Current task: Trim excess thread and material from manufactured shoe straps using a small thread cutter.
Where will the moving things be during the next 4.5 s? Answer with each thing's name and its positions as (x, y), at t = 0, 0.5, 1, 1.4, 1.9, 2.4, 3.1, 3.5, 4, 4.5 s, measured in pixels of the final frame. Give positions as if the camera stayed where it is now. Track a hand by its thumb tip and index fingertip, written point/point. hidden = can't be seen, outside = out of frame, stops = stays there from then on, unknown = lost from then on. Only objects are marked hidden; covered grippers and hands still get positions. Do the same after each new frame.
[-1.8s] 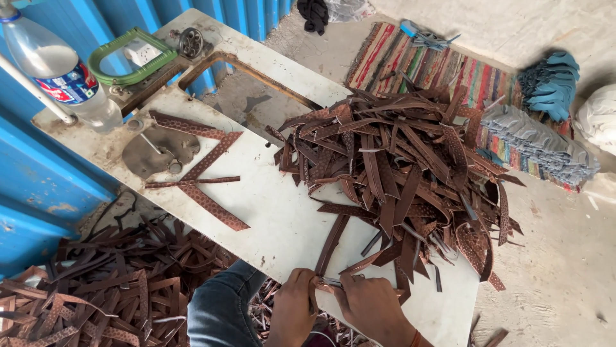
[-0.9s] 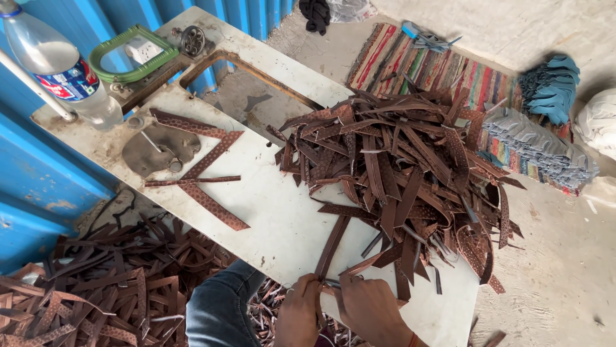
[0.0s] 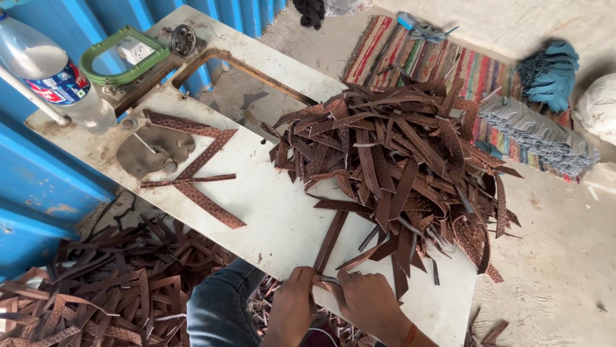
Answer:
left hand: (309, 291)/(314, 276) (305, 290)/(310, 274) (308, 293)/(310, 278) (310, 290)/(310, 276) (309, 285)/(310, 275) (306, 273)/(305, 277) (304, 275)/(305, 275) (295, 279)/(303, 275) (296, 272)/(301, 275) (294, 273)/(301, 275)

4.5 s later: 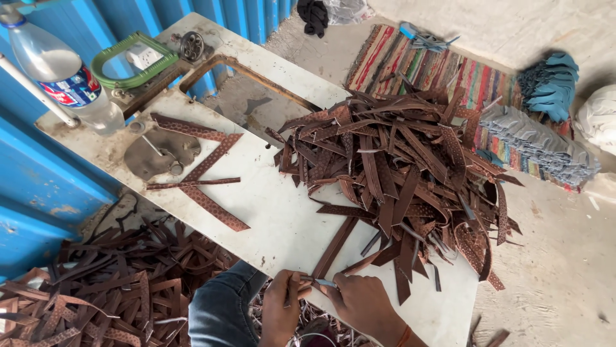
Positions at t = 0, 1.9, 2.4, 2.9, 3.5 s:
small thread cutter: (324, 282) hidden hidden hidden (341, 284)
brown V-shaped shoe strap: hidden hidden (347, 205) (317, 277) (315, 278)
right hand: (325, 290)/(341, 295) (363, 221)/(363, 216) (365, 232)/(364, 214) unknown

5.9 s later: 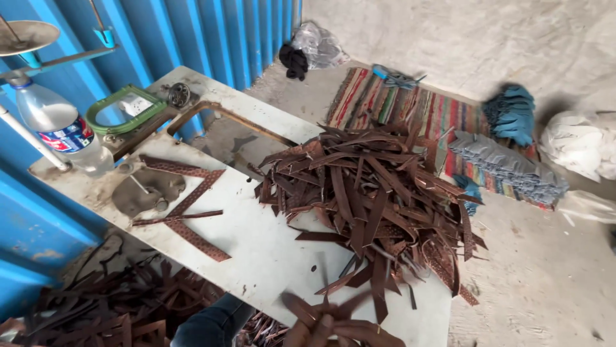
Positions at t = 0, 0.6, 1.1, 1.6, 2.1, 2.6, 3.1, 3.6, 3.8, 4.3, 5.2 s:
small thread cutter: hidden (336, 317) (343, 316) (297, 310) (317, 317) (315, 314) (315, 314) (314, 311) (313, 308) (315, 313) (312, 313)
brown V-shaped shoe strap: (325, 316) (282, 303) (280, 299) (286, 295) (299, 297) (302, 299) (303, 300) (302, 300) (304, 299) (303, 301) (303, 304)
left hand: (322, 317)/(327, 309) (286, 303)/(278, 296) (274, 310)/(280, 294) (285, 316)/(284, 303) (292, 308)/(295, 306) (297, 315)/(298, 309) (295, 312)/(296, 306) (297, 314)/(298, 308) (299, 320)/(300, 311) (294, 315)/(296, 306) (290, 306)/(293, 305)
right hand: (350, 328)/(350, 316) (330, 324)/(336, 310) (342, 319)/(336, 304) (293, 315)/(297, 320) (313, 326)/(327, 318) (320, 324)/(331, 320) (321, 323)/(331, 320) (320, 320)/(330, 314) (315, 316)/(329, 315) (322, 322)/(332, 317) (317, 321)/(330, 319)

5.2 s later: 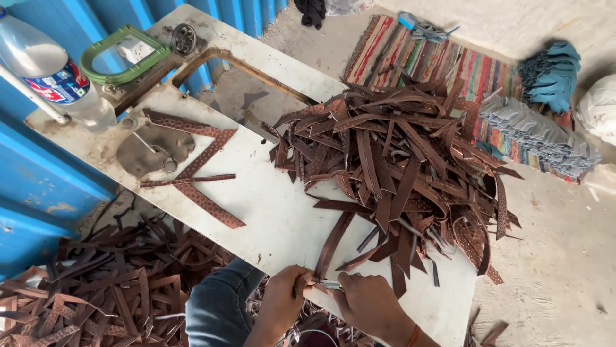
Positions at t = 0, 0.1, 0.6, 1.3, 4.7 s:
small thread cutter: (329, 284) (328, 285) (328, 282) (328, 282) (371, 299)
brown V-shaped shoe strap: (320, 274) (321, 274) (319, 272) (318, 270) (346, 298)
left hand: (306, 275)/(310, 274) (306, 275)/(309, 274) (305, 276)/(309, 273) (310, 286)/(308, 277) (337, 293)/(332, 296)
right hand: (335, 293)/(348, 291) (334, 293)/(347, 291) (332, 290)/(347, 288) (332, 290)/(346, 288) (370, 314)/(368, 286)

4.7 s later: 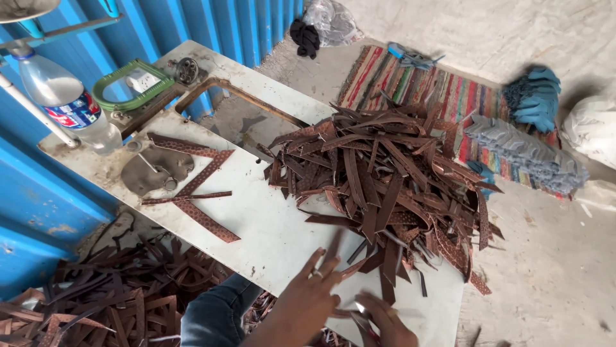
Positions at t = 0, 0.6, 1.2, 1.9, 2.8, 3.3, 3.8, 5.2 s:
small thread cutter: (364, 312) (348, 283) (359, 295) (330, 299) hidden hidden (350, 292) (320, 292)
brown V-shaped shoe strap: (339, 310) (322, 284) (321, 286) (312, 278) hidden hidden hidden hidden
brown V-shaped shoe strap: hidden hidden hidden hidden (377, 292) (315, 275) (306, 274) (299, 274)
left hand: (329, 304)/(324, 308) (314, 295)/(315, 287) (324, 303)/(317, 287) unknown
right hand: (364, 327)/(361, 299) (333, 286)/(337, 285) (337, 296)/(341, 297) (321, 309)/(329, 299) (377, 304)/(384, 308) (361, 315)/(354, 304) (343, 292)/(342, 274) (305, 296)/(310, 298)

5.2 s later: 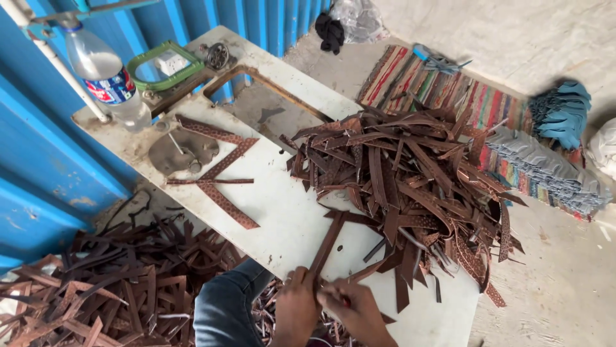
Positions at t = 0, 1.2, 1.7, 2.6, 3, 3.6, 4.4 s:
brown V-shaped shoe strap: (316, 274) (329, 278) stops
left hand: (318, 290)/(315, 277) (323, 290)/(324, 286) stops
right hand: (322, 297)/(326, 300) (336, 300)/(351, 308) (343, 301)/(358, 305) (342, 300)/(357, 301) (339, 298)/(354, 304) (340, 297)/(358, 301) (349, 303)/(362, 306)

